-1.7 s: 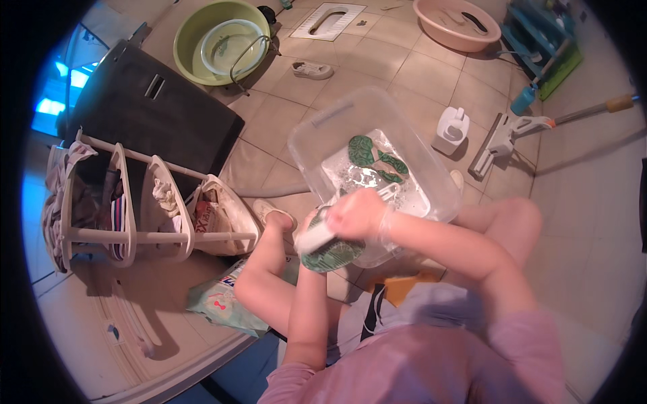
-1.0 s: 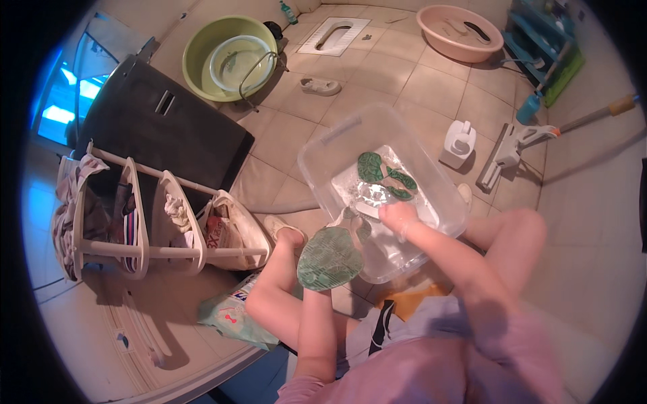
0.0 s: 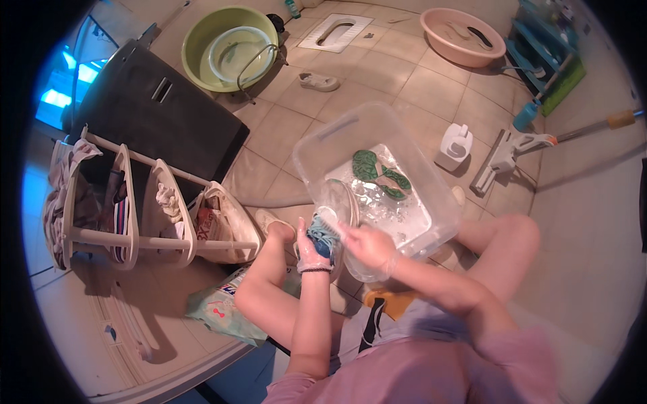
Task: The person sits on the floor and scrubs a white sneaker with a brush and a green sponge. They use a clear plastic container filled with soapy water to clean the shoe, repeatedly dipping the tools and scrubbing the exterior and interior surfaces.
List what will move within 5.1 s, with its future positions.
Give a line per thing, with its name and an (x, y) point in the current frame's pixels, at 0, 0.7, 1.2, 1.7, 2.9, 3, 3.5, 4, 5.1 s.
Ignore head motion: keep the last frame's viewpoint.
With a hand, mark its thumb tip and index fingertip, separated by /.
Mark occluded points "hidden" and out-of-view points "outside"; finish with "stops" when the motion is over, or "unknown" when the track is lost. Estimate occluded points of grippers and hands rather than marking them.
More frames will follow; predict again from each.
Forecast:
white sneaker with blue lining and green sole: (333, 217) (338, 218) (325, 220) (327, 219) (345, 212) (358, 211) (364, 209) (375, 210) (358, 205)
white scrubbing brush: (336, 224) (358, 154) (362, 192) (363, 263) hidden hidden hidden hidden (375, 200)
left hand: (301, 219)/(321, 216) (314, 214)/(333, 207) (311, 234)/(319, 227) (313, 231)/(321, 221) (355, 231)/(337, 220) (366, 232)/(353, 220) (377, 237)/(370, 230) (376, 234)/(364, 234) (341, 219)/(366, 209)
right hand: (346, 241)/(341, 224) (362, 171)/(367, 149) (369, 210)/(378, 171) (381, 269)/(375, 268) (366, 220)/(366, 225) (370, 219)/(372, 225) (388, 221)/(384, 222) (394, 217)/(390, 219) (395, 212)/(383, 192)

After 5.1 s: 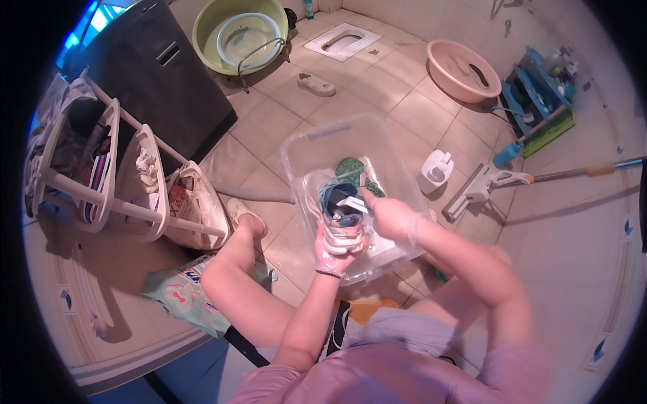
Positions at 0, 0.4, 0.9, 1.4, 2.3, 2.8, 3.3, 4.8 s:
white sneaker with blue lining and green sole: (339, 208) (337, 213) (325, 211) (322, 205) (327, 199) (338, 200) (353, 209) (329, 215)
white scrubbing brush: (358, 205) (358, 210) (345, 221) (346, 215) (356, 199) (375, 196) (397, 206) (356, 213)
left hand: (320, 220)/(346, 213) (319, 226)/(345, 219) (310, 216)/(339, 211) (303, 209)/(333, 208) (303, 207)/(337, 203) (319, 207)/(345, 200) (339, 217)/(363, 214) (303, 232)/(331, 225)
right hand: (376, 220)/(367, 199) (358, 227)/(367, 219) (353, 242)/(354, 225) (355, 231)/(351, 216) (354, 212)/(354, 198) (378, 210)/(372, 202) (399, 217)/(398, 201) (354, 230)/(352, 210)

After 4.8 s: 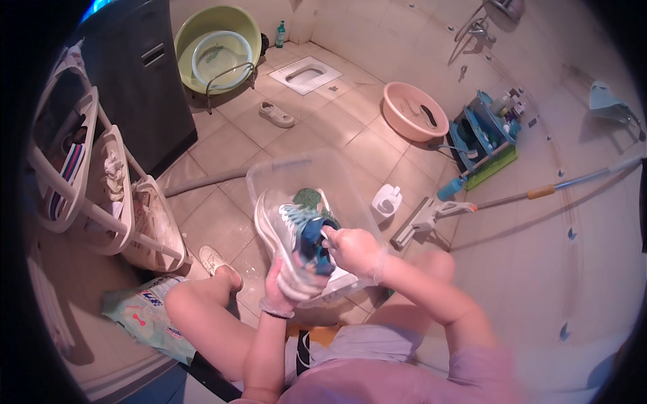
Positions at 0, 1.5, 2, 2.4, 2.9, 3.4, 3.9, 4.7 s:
white sneaker with blue lining and green sole: (295, 239) (292, 239) (296, 242) (299, 247) (287, 251) (287, 251) (284, 249) (274, 244)
white scrubbing brush: (326, 236) (327, 243) (324, 246) (321, 248) (315, 268) (325, 254) (324, 261) (316, 267)
left hand: (270, 255)/(296, 249) (272, 252)/(298, 249) (277, 256)/(300, 252) (277, 260)/(302, 255) (272, 262)/(297, 257) (269, 260)/(292, 254) (263, 258)/(292, 252) (261, 258)/(281, 256)
right hand: (324, 251)/(321, 234) (345, 263)/(341, 255) (333, 251)/(333, 246) (321, 263)/(324, 254) (333, 279)/(332, 272) (335, 263)/(328, 250) (358, 270)/(345, 260) (351, 287)/(339, 271)

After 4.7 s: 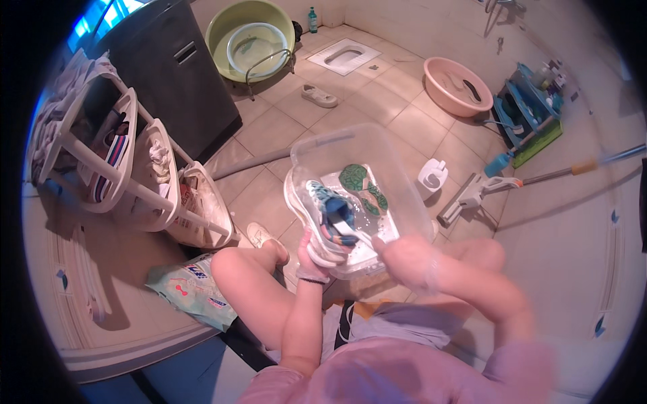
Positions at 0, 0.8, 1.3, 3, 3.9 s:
white sneaker with blue lining and green sole: (319, 214) (318, 218) (325, 215) (332, 210) (335, 213)
white scrubbing brush: (358, 234) (343, 236) (348, 231) hidden (372, 225)
left hand: (306, 228)/(327, 226) (303, 230)/(330, 220) (303, 226)/(331, 215) (322, 225)/(345, 220) (323, 229)/(349, 228)
right hand: (392, 256)/(380, 240) (380, 257)/(370, 243) (380, 247)/(359, 229) (352, 204)/(351, 216) (384, 235)/(393, 238)

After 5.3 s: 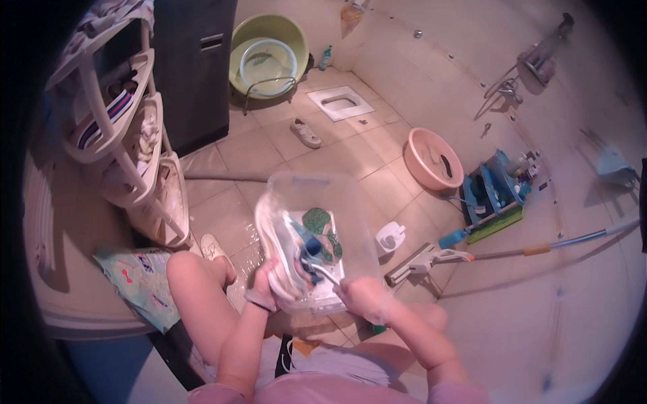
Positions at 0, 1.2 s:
left hand: (276, 255)/(299, 261) (303, 261)/(280, 240)

